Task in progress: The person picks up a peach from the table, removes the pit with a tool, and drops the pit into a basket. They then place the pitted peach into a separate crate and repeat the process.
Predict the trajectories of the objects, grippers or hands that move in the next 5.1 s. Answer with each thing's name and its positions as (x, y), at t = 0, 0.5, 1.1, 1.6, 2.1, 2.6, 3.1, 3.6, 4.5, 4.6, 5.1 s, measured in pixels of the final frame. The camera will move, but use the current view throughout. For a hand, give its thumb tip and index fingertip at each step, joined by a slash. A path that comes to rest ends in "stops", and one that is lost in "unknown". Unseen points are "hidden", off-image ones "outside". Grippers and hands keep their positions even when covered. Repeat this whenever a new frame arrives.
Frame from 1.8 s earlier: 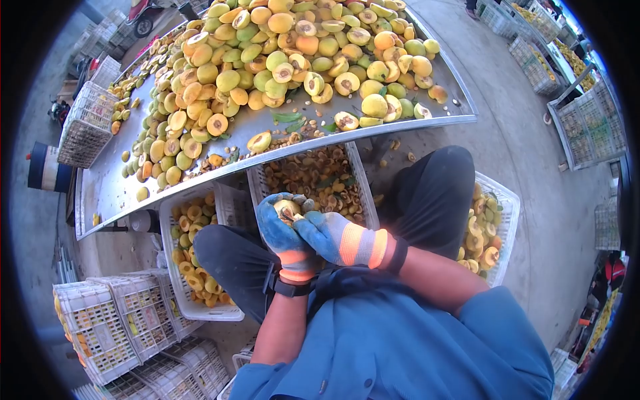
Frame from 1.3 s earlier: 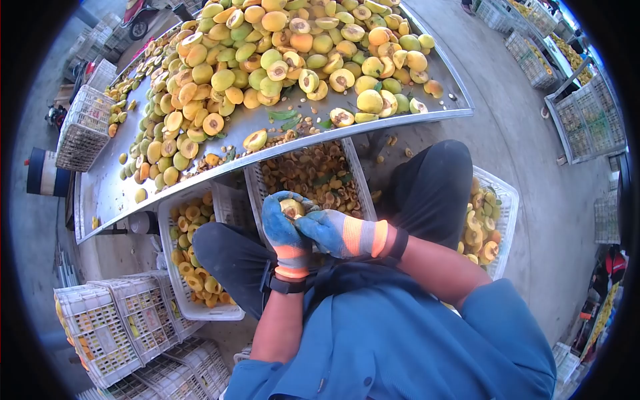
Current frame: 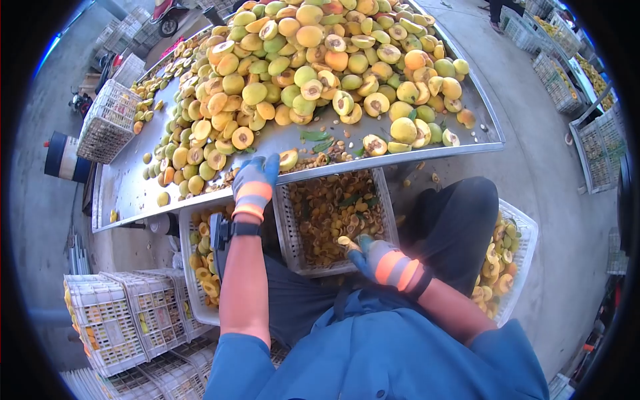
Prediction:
pitting tool with metal loop: (346, 243) (341, 226) (326, 240) (329, 247) (327, 255) (325, 252) (342, 242) (351, 209) (323, 246) stops
yellow peach half: (287, 160) (272, 178) (310, 236) (316, 239) (324, 243) (232, 262) hidden hidden hidden hidden hidden
yellow peach half: (312, 89) (312, 89) (312, 89) (312, 89) (312, 89) (312, 89) (312, 89) (281, 133) (312, 242) stops
left hand: (275, 160)/(261, 161) (272, 181)/(271, 165) (293, 236)/(305, 214) (294, 239)/(310, 225) (297, 233)/(323, 229) (248, 253)/(233, 245) (288, 128)/(270, 110) (268, 129)/(279, 122) (300, 233)/(320, 228) (303, 234)/(321, 231) (302, 230)/(318, 224)
right hand: (349, 251)/(361, 247) (342, 235)/(347, 236) (328, 254)/(324, 252) (336, 266)/(329, 258) (330, 257)/(336, 276) (332, 257)/(339, 277) (346, 252)/(348, 256) (357, 224)/(355, 227) (325, 258)/(329, 255) (327, 260)/(331, 257) (329, 254)/(324, 259)

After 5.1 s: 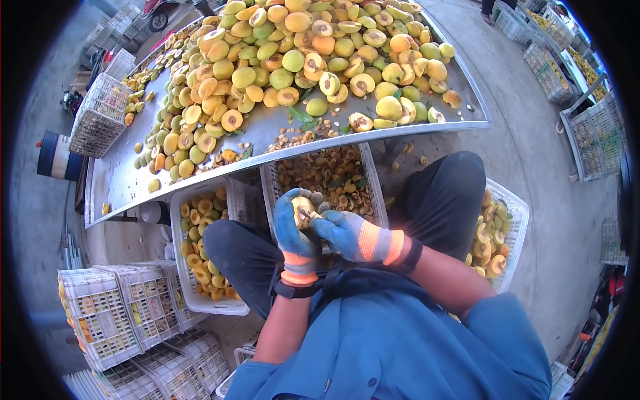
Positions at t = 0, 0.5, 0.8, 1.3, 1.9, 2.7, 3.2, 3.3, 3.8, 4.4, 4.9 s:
pitting tool with metal loop: (313, 217) (315, 221) (318, 223) (318, 224) (322, 224) (323, 239) (306, 222) (291, 223) (332, 225) (352, 190) (310, 186)
yellow peach half: (302, 211) (306, 213) (308, 217) (310, 215) (314, 217) (322, 226) (223, 221) (262, 208) (180, 223) hidden hidden
green peach half: (316, 107) (316, 107) (316, 107) (316, 107) (316, 107) (316, 107) (316, 107) (316, 107) (316, 107) (306, 103) (295, 185)
left hand: (288, 198)/(304, 193) (288, 204)/(309, 198) (284, 203)/(314, 202) (286, 206)/(312, 204) (296, 207)/(319, 206) (303, 202)/(326, 217) (231, 212)/(230, 200) (269, 202)/(267, 189) (191, 214)/(182, 206) (308, 93)/(303, 92) (312, 181)/(296, 166)
right hand: (316, 223)/(311, 230) (327, 241)/(319, 235) (317, 228)/(321, 247) (316, 227)/(320, 247) (322, 225)/(333, 247) (324, 237)/(334, 258) (310, 237)/(312, 241) (295, 236)/(299, 233) (334, 232)/(347, 231) (357, 205)/(353, 199) (315, 202)/(319, 201)

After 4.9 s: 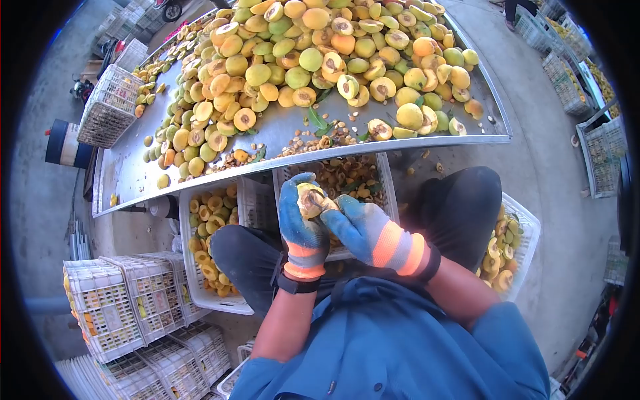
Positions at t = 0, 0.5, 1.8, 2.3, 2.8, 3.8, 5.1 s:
pitting tool with metal loop: (326, 204) (327, 226) (347, 254) (348, 259) (339, 236) (354, 194) (334, 243)
green peach half: (310, 199) (316, 219) (338, 234) (338, 239) hidden hidden hidden
yellow-orange peach half: (379, 129) (379, 129) (379, 129) (379, 129) (379, 129) (326, 199) (322, 236)
left hand: (328, 197)/(312, 180) (288, 210)/(317, 200) (318, 214)/(344, 224) (324, 216)/(344, 230) (217, 210)/(205, 202) (327, 196)/(326, 185) (325, 231)/(321, 221)
right hand: (330, 222)/(334, 219) (333, 245)/(327, 232) (347, 245)/(355, 268) (348, 251)/(356, 272) (342, 251)/(352, 249) (357, 211)/(356, 209) (340, 260)/(331, 249)

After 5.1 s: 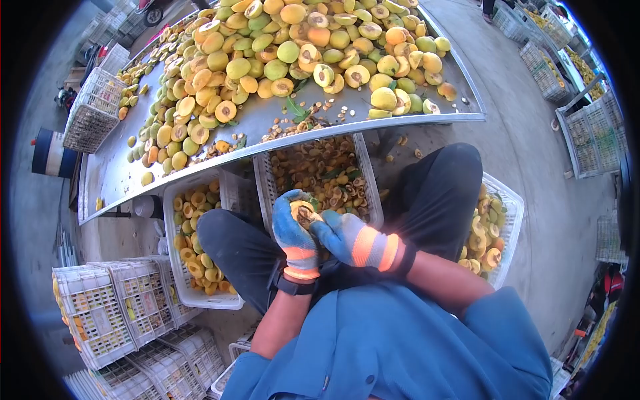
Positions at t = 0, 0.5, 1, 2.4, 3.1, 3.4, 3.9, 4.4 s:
pitting tool with metal loop: (315, 218) (316, 217) (314, 219) (318, 223) (323, 227) (326, 235) (327, 224) (339, 204)
yellow-orange peach half: (303, 212) (306, 210) (304, 211) (310, 218) (316, 220) (319, 218) (310, 214) (302, 214)
left hand: (305, 206)/(301, 196) (305, 205)/(304, 199) (298, 204)/(302, 196) (323, 215)/(311, 205) (327, 218)/(321, 208) (315, 208)/(324, 203) (301, 202)/(304, 193) (288, 200)/(295, 201)
right hand: (322, 235)/(313, 225) (322, 237)/(311, 221) (323, 239)/(313, 227) (325, 242)/(317, 237) (324, 225)/(335, 247) (326, 228)/(335, 249) (332, 221)/(337, 242) (347, 209)/(346, 218)

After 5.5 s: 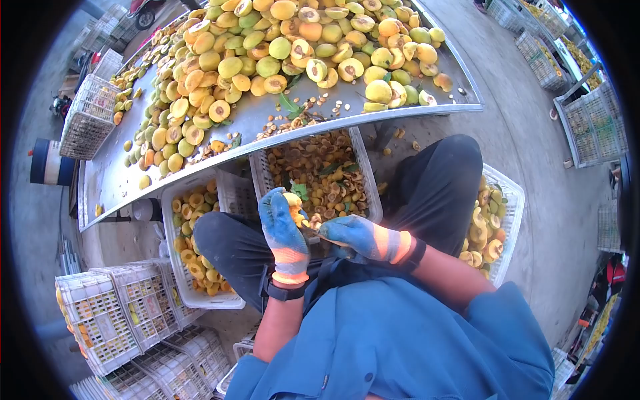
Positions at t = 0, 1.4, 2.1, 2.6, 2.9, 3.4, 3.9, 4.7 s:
pitting tool with metal loop: (313, 225) (359, 173) (311, 184) (317, 199) (305, 200) (311, 207) (312, 209) (317, 218)
yellow-green peach half: (316, 70) (326, 56) (299, 185) (286, 195) (288, 201) (297, 202) (301, 201) (308, 203)
left hand: (278, 196)/(282, 191) (326, 63)/(316, 64) (292, 186)/(300, 172) (309, 194)/(283, 175) (309, 197)/(286, 182) (302, 197)/(298, 189) (284, 198)/(294, 188) (275, 191)/(305, 189)
right hand: (321, 233)/(330, 253) (364, 194)/(358, 178) (309, 192)/(307, 183) (322, 207)/(322, 211) (312, 213)/(311, 214) (324, 229)/(308, 213) (320, 221)/(311, 218) (317, 216)/(322, 238)

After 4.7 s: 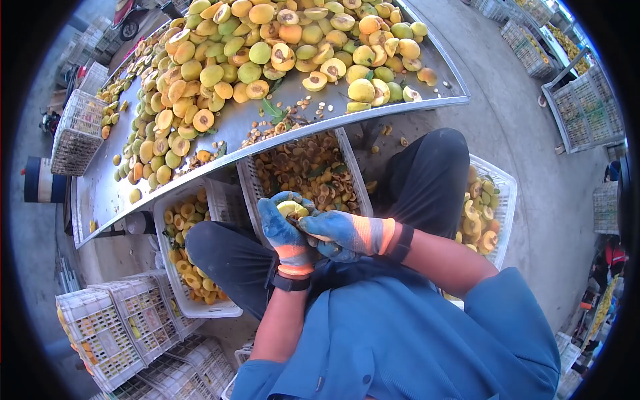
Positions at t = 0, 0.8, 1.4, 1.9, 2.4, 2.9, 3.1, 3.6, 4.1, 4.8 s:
pitting tool with metal loop: (304, 224) (300, 223) (301, 217) (312, 199) (308, 153) (286, 188) (288, 196) (294, 207) (293, 209) (312, 227)
yellow-green peach half: (292, 211) (249, 212) (190, 230) hidden hidden hidden hidden hidden hidden hidden
yellow peach half: (257, 90) (257, 90) (257, 90) (257, 90) (247, 112) (272, 188) (275, 198) (280, 203) (283, 203) (300, 205)
left hand: (260, 200)/(290, 195) (249, 203)/(238, 193) (193, 222)/(178, 216) (251, 83)/(237, 83) (246, 111)/(248, 107) (247, 180)/(267, 166) (257, 185)/(271, 175) (267, 190)/(281, 183) (254, 189)/(281, 185) (276, 190)/(306, 195)
right hand: (304, 222)/(310, 244) (307, 220)/(310, 242) (303, 221)/(314, 225) (316, 210)/(315, 207) (314, 163)/(307, 168) (290, 198)/(285, 200) (294, 205)/(286, 202) (302, 225)/(291, 213) (294, 213)/(294, 232) (311, 217)/(322, 240)

